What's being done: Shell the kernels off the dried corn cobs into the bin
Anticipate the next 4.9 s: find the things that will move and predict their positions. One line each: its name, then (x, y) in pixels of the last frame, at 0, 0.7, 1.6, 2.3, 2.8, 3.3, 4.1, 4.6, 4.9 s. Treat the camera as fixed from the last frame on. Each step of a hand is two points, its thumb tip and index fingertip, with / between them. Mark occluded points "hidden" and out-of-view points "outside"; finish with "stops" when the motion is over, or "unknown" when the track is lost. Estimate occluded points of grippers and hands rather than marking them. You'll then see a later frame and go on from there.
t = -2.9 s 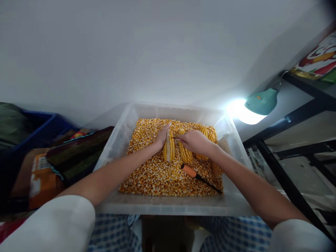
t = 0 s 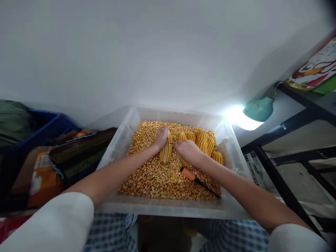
small green-handled screwdriver: (175, 141) (182, 146) (176, 141) (184, 144) (180, 144) (175, 145) (179, 145) (176, 146) (176, 146)
left hand: (168, 128)/(168, 134) (177, 132)/(175, 140) (169, 128)/(169, 134) (178, 133)/(175, 141) (170, 128)/(170, 134) (168, 127)/(167, 134) (171, 128)/(170, 135) unknown

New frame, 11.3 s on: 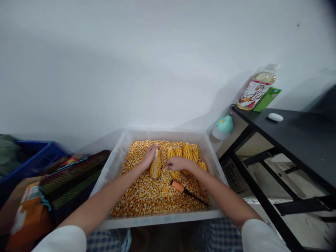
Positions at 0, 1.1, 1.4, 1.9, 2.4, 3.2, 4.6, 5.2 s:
small green-handled screwdriver: (167, 165) (175, 157) (174, 158) (174, 158) (174, 158) (171, 151) (173, 152) (186, 170)
left hand: (158, 146)/(160, 150) (164, 164)/(162, 149) (162, 165)/(163, 152) (159, 169)/(164, 153) (163, 172)/(165, 151) (157, 159)/(161, 155) (154, 168)/(160, 163) (166, 165)/(161, 163)
right hand: (167, 169)/(168, 170) (173, 162)/(176, 165) (173, 162)/(176, 165) (172, 163)/(176, 165) (172, 163)/(176, 165) (169, 150)/(171, 157) (169, 151)/(171, 155) (190, 174)/(187, 180)

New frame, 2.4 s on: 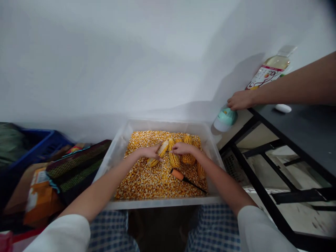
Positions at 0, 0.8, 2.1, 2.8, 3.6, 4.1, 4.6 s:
partly shelled corn cob: (159, 153) (157, 154) (159, 154) (161, 153) (187, 143) (198, 146) (188, 141)
small green-handled screwdriver: (174, 148) (171, 141) (172, 142) (185, 160) (219, 163) (220, 155) (204, 137)
left hand: (162, 161)/(165, 142) (157, 149)/(161, 145) (154, 158)/(160, 153) (165, 155)/(161, 153) (190, 136)/(191, 143) (197, 138)/(202, 144) (190, 134)/(191, 136)
right hand: (171, 153)/(175, 155) (169, 141)/(170, 147) (169, 142)/(170, 146) (188, 164)/(185, 169) (221, 165)/(214, 159) (223, 156)/(216, 155) (205, 137)/(203, 139)

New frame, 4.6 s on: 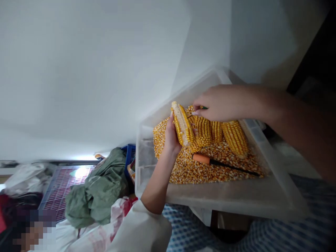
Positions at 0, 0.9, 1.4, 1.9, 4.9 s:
small green-handled screwdriver: (200, 108) (197, 129) (195, 127) (195, 126) (198, 127)
left hand: (175, 115)/(187, 112) (174, 117)/(185, 116) (174, 117)/(185, 115) (175, 117)/(186, 116) (174, 119)/(180, 118)
right hand: (198, 109)/(202, 111) (200, 132)/(201, 134) (197, 129)/(201, 131) (198, 128)/(200, 130) (195, 131)/(200, 134)

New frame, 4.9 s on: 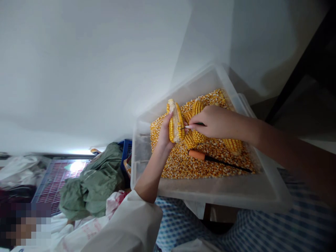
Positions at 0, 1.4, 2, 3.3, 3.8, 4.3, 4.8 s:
partly shelled corn cob: (176, 122) (172, 121) (148, 126) (146, 131) (142, 133) (156, 137) (161, 140)
small green-handled screwdriver: (195, 124) (196, 122) (181, 122) hidden (82, 64) (158, 117) (162, 117)
left hand: (171, 115)/(178, 114) (165, 113)/(177, 112) (141, 121)/(150, 120) (147, 133)/(152, 129) (144, 131)/(150, 130) (152, 143)/(159, 128) (157, 146)/(163, 132)
right hand: (191, 127)/(196, 131) (192, 125)/(200, 128) (177, 127)/(190, 129) unknown

